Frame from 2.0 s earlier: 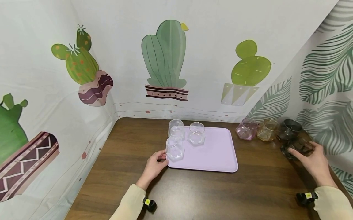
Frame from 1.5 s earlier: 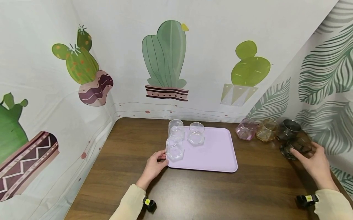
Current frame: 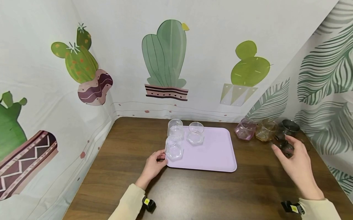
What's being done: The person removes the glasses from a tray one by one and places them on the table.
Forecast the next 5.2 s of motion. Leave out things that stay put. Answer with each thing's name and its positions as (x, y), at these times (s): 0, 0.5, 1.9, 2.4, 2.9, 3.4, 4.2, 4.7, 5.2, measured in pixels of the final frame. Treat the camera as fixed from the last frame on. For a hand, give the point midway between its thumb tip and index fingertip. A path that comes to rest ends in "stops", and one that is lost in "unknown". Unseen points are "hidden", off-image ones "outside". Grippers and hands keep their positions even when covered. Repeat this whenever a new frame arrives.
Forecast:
clear faceted glass: (196, 134) (196, 134) (196, 134) (196, 134) (196, 133) (196, 134) (202, 137) (212, 141) (222, 145)
right hand: (283, 141) (257, 138) (210, 133) (202, 131) (199, 130) (197, 131) (203, 134) (214, 138) (225, 142)

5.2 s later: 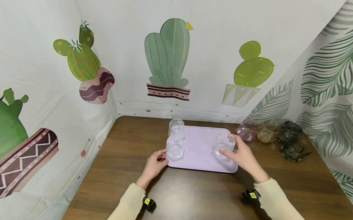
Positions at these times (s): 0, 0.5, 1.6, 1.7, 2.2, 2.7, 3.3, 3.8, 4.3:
clear faceted glass: (224, 145) (237, 150) (273, 152) (275, 152) stops
right hand: (226, 143) (240, 147) (278, 150) (280, 150) (282, 149) (282, 148) (281, 150) (289, 150) (281, 144)

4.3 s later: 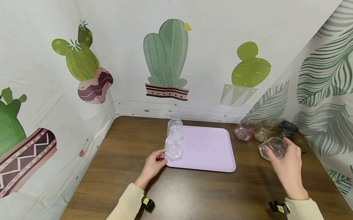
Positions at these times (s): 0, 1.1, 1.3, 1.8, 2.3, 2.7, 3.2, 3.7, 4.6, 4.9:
clear faceted glass: (174, 148) (174, 148) (174, 148) (174, 148) (174, 148) (175, 147) (175, 147) (182, 151) (202, 155) (213, 155)
right hand: (278, 144) (219, 142) (210, 142) (194, 141) (180, 143) (175, 144) (175, 144) (183, 148) (204, 151) (216, 152)

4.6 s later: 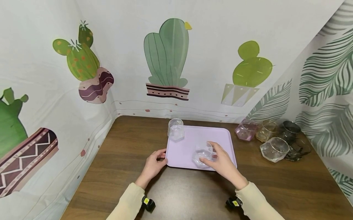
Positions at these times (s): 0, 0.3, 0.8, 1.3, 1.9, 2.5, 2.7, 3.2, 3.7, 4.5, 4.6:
clear faceted glass: (203, 155) (213, 155) (234, 152) (251, 149) stops
right hand: (205, 151) (216, 152) (238, 149) (256, 148) (257, 147) (257, 145) (257, 146) (258, 145) (258, 144) (256, 139) (253, 138)

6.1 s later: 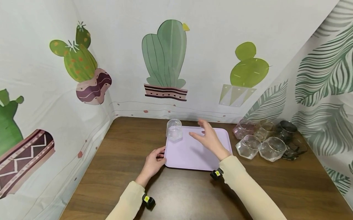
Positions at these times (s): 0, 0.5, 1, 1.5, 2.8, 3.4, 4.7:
clear faceted glass: (174, 130) (174, 130) (175, 130) (175, 130) (194, 142) (212, 150) (256, 168)
right hand: (195, 127) (182, 126) (176, 125) (175, 125) (195, 137) (214, 145) (261, 167)

